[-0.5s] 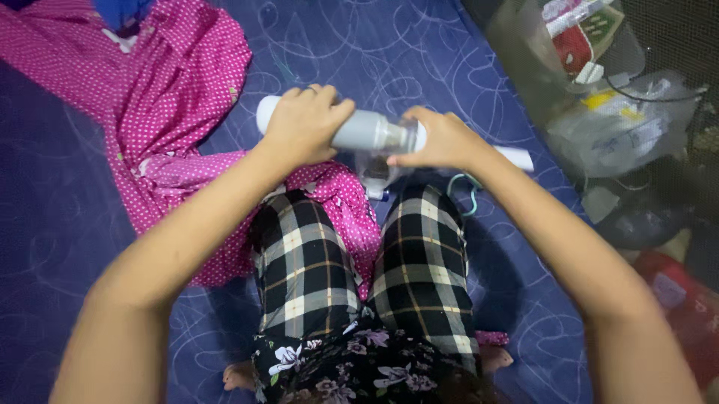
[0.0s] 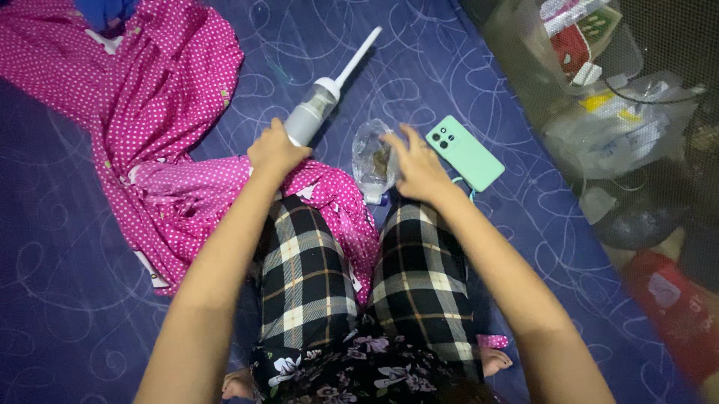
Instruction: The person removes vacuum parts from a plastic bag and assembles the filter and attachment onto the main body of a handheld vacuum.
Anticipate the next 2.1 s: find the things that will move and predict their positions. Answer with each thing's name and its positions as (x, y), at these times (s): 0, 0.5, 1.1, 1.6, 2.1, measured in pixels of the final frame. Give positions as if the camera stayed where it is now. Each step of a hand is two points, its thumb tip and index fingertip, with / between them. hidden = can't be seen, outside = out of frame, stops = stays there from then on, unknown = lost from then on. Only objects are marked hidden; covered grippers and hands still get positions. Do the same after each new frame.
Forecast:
small clear plastic bag with debris: (374, 160) (383, 151) (384, 133) (402, 132) (400, 147)
left hand: (310, 153)/(278, 127) (375, 142)/(360, 117) (352, 113)/(347, 104) (378, 118)/(357, 101) (376, 120)/(373, 114)
right hand: (404, 182)/(385, 139) (410, 166)/(409, 154) (417, 144)/(420, 135) (431, 137)/(435, 135) (454, 163)/(433, 148)

